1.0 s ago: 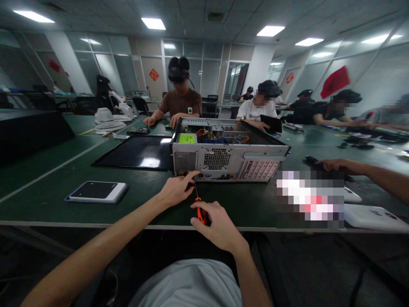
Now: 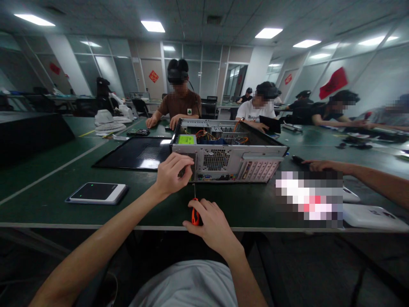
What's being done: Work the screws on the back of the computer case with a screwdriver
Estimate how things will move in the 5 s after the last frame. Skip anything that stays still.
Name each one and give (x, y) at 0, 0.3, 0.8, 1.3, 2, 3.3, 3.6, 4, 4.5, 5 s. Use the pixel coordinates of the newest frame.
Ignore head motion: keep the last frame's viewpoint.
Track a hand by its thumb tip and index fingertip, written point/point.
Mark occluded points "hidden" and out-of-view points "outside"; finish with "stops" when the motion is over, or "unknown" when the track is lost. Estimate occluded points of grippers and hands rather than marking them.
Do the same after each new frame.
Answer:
left hand: (189, 166)/(193, 165) (199, 124)/(195, 121) (203, 141)/(193, 136) stops
right hand: (185, 222)/(188, 208) (184, 224)/(188, 213) (186, 225)/(190, 211) (187, 224)/(189, 209) (188, 224)/(194, 214) (190, 221)/(188, 207) (187, 219)/(192, 208) (192, 219)/(189, 206) (195, 211)/(194, 202) (198, 208)/(197, 207)

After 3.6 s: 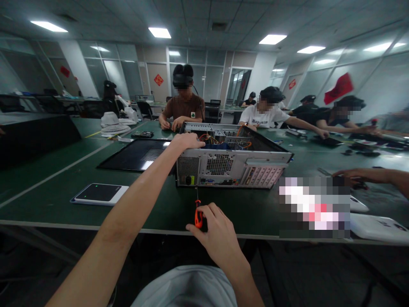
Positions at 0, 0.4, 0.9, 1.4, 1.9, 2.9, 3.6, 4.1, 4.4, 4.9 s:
orange and black screwdriver: (198, 211) (199, 211) (201, 209) (200, 209) (200, 209) (209, 195) (205, 185) (204, 184) (204, 184) (203, 174)
right hand: (189, 224)/(195, 212) (195, 224)/(192, 211) (198, 216)/(197, 207) (201, 213)/(200, 212) (198, 211)/(200, 213) (215, 193)/(204, 185) (210, 181)/(201, 174) (207, 179)/(199, 173) (208, 178)/(200, 171) (204, 174)/(200, 169)

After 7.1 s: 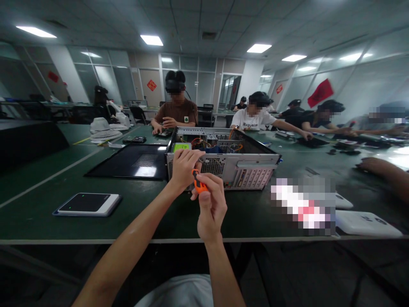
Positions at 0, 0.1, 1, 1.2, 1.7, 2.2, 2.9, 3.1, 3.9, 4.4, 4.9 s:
orange and black screwdriver: (198, 182) (200, 183) (197, 183) (195, 186) (195, 181) (194, 184) (195, 184) (196, 184) (197, 185) (244, 200) (238, 198)
left hand: (195, 160)/(204, 154) (195, 160)/(204, 154) (194, 161)/(205, 154) (194, 161)/(205, 153) (194, 161)/(205, 153) (194, 161)/(205, 154) (193, 163)/(205, 154) (192, 162)/(205, 154) (190, 154)/(193, 149) (189, 155)/(188, 152) (209, 199)/(204, 201)
right hand: (203, 192)/(197, 178) (209, 192)/(205, 178) (201, 195)/(197, 184) (189, 200)/(188, 191) (196, 194)/(199, 177) (188, 194)/(197, 180) (192, 196)/(188, 187) (193, 195)/(201, 180) (201, 198)/(195, 186) (264, 217)/(256, 204) (248, 210)/(242, 200)

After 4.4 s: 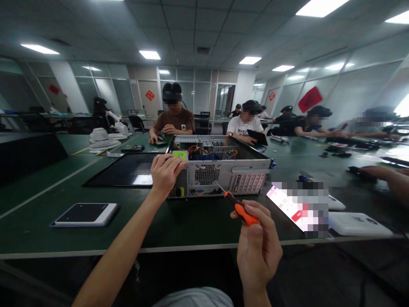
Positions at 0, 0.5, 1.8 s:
orange and black screwdriver: (235, 204) (231, 202) (227, 199)
left hand: (186, 162)/(184, 159) (206, 205)/(201, 206) (207, 207)/(210, 205)
right hand: (254, 219)/(246, 207) (241, 213)/(235, 204) (235, 208)/(228, 200)

